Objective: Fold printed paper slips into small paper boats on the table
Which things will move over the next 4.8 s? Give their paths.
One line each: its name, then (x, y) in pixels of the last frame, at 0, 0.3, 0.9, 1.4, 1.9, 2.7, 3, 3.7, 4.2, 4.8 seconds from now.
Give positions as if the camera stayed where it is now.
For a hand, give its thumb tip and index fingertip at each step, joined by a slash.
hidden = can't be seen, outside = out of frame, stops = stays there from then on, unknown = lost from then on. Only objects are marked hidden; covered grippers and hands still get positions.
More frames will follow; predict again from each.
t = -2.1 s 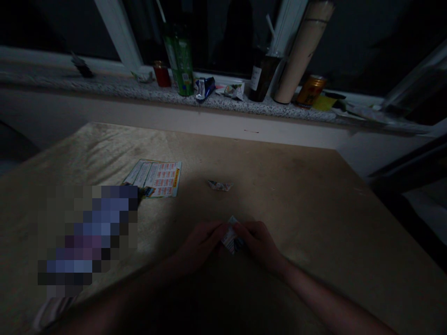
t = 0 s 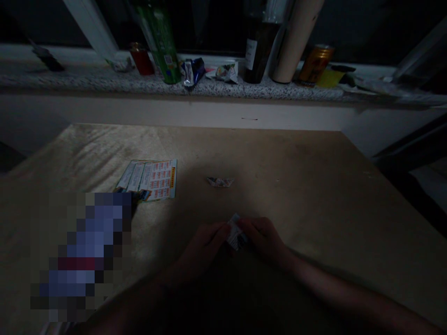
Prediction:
folded printed paper slip: (235, 232) (235, 229) (237, 222) (245, 222) (237, 223) (230, 227) (230, 226) (235, 225) stops
left hand: (232, 225)/(235, 246) (229, 222)/(232, 248) (227, 219)/(232, 235) (236, 231)/(239, 220) (240, 235)/(239, 218) (226, 218)/(229, 218) (227, 219)/(231, 220) (231, 225)/(238, 229) (237, 233)/(237, 237) (237, 232)/(235, 247)
right hand: (239, 220)/(240, 241) (239, 220)/(248, 238) (247, 214)/(248, 230) (246, 232)/(250, 235) (237, 241)/(239, 231) (235, 246)/(230, 225) (236, 248)/(230, 227) (238, 229)/(235, 213) (237, 226)/(240, 228) (240, 222)/(246, 228)

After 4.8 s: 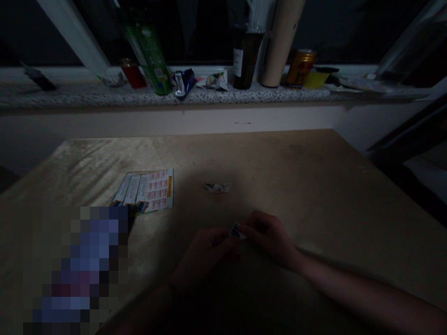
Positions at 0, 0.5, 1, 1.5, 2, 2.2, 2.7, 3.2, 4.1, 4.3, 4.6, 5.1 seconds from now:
left hand: (237, 238)/(236, 254) (237, 238)/(234, 255) (234, 234)/(235, 253) (234, 234)/(232, 251) (237, 237)/(240, 248) (234, 233)/(240, 243) (235, 233)/(238, 242) (233, 234)/(236, 251) (230, 225)/(233, 240) (230, 226)/(229, 244) (233, 231)/(232, 251) (235, 234)/(233, 257)
right hand: (240, 227)/(246, 233) (238, 229)/(243, 235) (239, 233)/(245, 248) (238, 233)/(247, 245) (238, 235)/(247, 251) (238, 234)/(247, 248) (241, 228)/(248, 246) (240, 231)/(247, 247) (242, 225)/(252, 241) (243, 225)/(250, 241) (239, 233)/(246, 246) (238, 232)/(242, 242)

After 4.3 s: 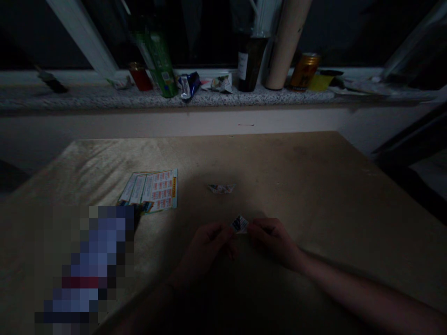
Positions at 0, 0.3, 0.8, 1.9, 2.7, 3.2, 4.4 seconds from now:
folded printed paper slip: (240, 225) (247, 229) (246, 233) (246, 236) (247, 226) (245, 226) (241, 228)
left hand: (234, 227)/(233, 245) (237, 232)/(236, 252) (239, 235)/(237, 258) (241, 238)/(241, 255) (237, 231)/(237, 251) (238, 232)/(236, 252) (244, 244)/(244, 224)
right hand: (247, 227)/(253, 242) (243, 234)/(249, 247) (242, 233)/(246, 243) (246, 225)/(246, 238) (243, 233)/(247, 246) (249, 224)/(256, 247) (241, 239)/(244, 226)

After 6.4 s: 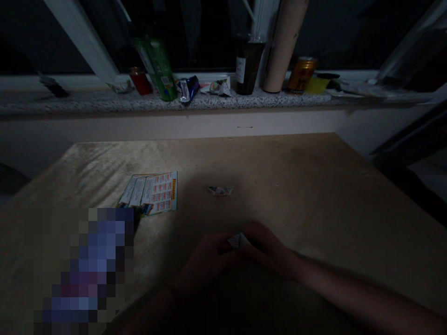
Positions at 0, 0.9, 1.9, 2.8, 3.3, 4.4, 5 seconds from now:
folded printed paper slip: (239, 242) (242, 247) (241, 233) (238, 235) (240, 246) (238, 234) (238, 238)
left hand: (245, 251)/(244, 254) (248, 254)/(246, 276) (237, 235)/(240, 251) (244, 245)/(242, 254) (248, 255)/(244, 271) (233, 232)/(236, 231) (233, 233)/(236, 235)
right hand: (240, 244)/(248, 251) (241, 234)/(250, 256) (239, 248)/(247, 263) (242, 230)/(248, 249) (240, 236)/(248, 251) (239, 236)/(236, 234) (240, 235)/(240, 239)

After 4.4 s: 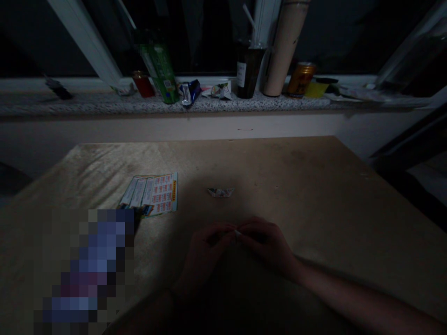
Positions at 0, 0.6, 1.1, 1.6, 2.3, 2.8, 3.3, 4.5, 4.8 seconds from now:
left hand: (233, 234)/(236, 233) (233, 235)/(236, 237) (231, 231)/(232, 236) (229, 237)/(236, 237) (239, 238)/(221, 235) (235, 234)/(217, 232) (236, 234)/(226, 220) (238, 238)/(239, 250) (236, 235)/(241, 246)
right hand: (239, 238)/(236, 236) (239, 237)/(240, 241) (244, 230)/(247, 238) (249, 224)/(251, 231) (252, 223)/(254, 231) (254, 225)/(257, 233) (243, 233)/(244, 236) (242, 235)/(239, 247) (241, 236)/(237, 251)

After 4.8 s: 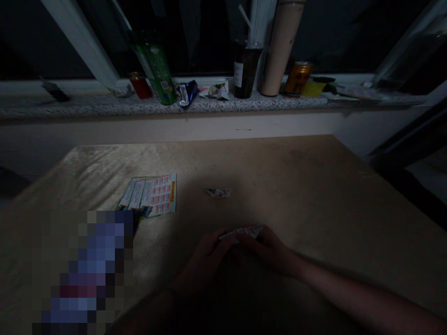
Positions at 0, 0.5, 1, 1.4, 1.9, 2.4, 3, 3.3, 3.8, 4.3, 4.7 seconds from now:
folded printed paper slip: (240, 234) (240, 232) (241, 233) (237, 237) (240, 239) (235, 242) (239, 236) (242, 238) (242, 238) (240, 237) (235, 227)
left hand: (235, 236)/(240, 246) (234, 231)/(236, 248) (227, 228)/(231, 262) (236, 236)/(236, 259) (226, 231)/(231, 264) (241, 242)/(239, 260) (234, 234)/(237, 258) (229, 231)/(235, 265) (229, 232)/(232, 263) (230, 231)/(238, 263) unknown
right hand: (239, 236)/(236, 251) (241, 234)/(239, 246) (242, 231)/(242, 246) (244, 227)/(244, 247) (248, 225)/(251, 248) (241, 234)/(246, 249) (239, 237)/(240, 256) (239, 238)/(244, 258) (239, 238)/(247, 255) (248, 226)/(248, 246) (253, 219)/(238, 221)

